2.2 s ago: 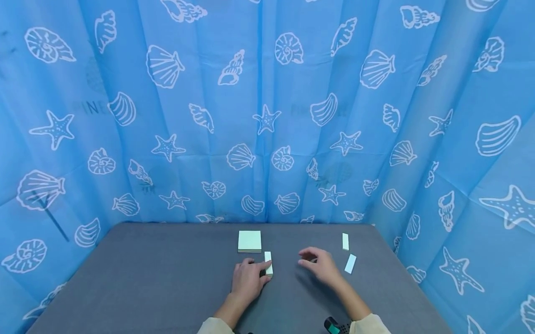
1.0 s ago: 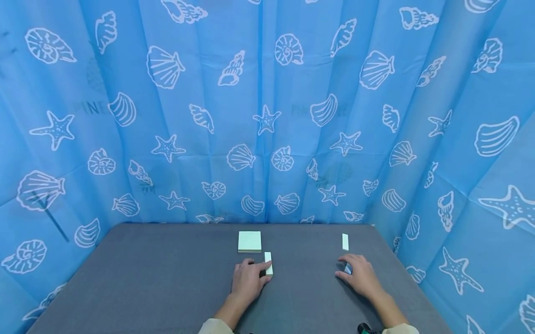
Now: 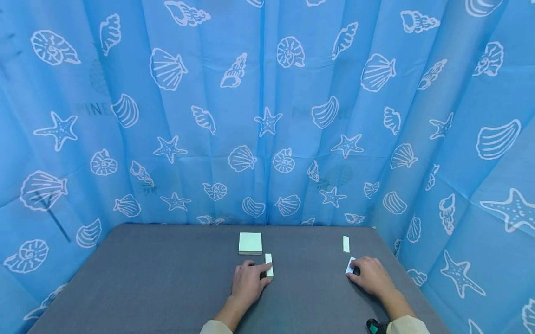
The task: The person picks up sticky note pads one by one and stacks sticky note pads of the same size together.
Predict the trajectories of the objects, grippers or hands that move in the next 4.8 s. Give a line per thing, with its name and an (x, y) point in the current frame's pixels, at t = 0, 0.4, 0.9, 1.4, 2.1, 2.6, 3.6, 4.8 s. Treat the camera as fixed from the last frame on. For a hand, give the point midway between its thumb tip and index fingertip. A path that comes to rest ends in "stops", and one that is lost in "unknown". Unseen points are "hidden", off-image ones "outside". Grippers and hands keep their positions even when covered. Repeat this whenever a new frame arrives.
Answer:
narrow light blue sticky note pad: (350, 265) (351, 266) (351, 266) (351, 266) (350, 265) (348, 265) (323, 253) (278, 246)
right hand: (354, 273) (354, 273) (355, 271) (358, 263) (356, 261) (354, 261) (329, 248) (286, 242)

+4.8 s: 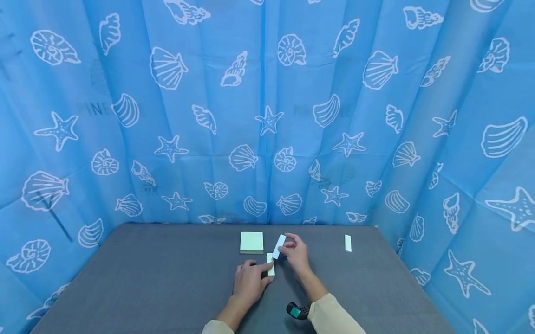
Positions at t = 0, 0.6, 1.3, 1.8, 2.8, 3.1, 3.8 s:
narrow light blue sticky note pad: (279, 246) (273, 249) (270, 257) (270, 262) stops
right hand: (288, 241) (280, 245) (277, 251) (277, 256) (289, 250) (305, 247) (339, 245)

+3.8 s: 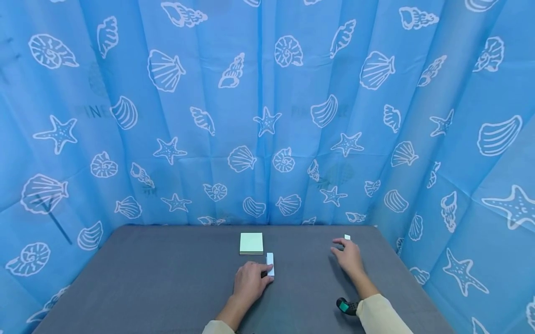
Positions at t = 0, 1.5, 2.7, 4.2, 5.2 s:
narrow pale green sticky note pad: (347, 238) (339, 255) (339, 256) (336, 256) (329, 261)
right hand: (339, 245) (343, 264) (345, 264) (344, 253) (333, 253)

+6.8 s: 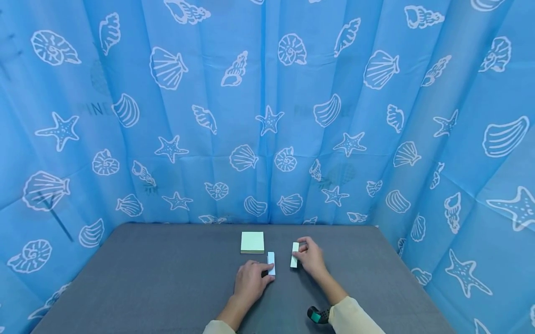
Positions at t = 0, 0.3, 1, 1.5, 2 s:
narrow pale green sticky note pad: (294, 255) (288, 254) (277, 249) (274, 253) (271, 258)
right hand: (300, 248) (295, 247) (285, 243) (280, 247) (277, 250)

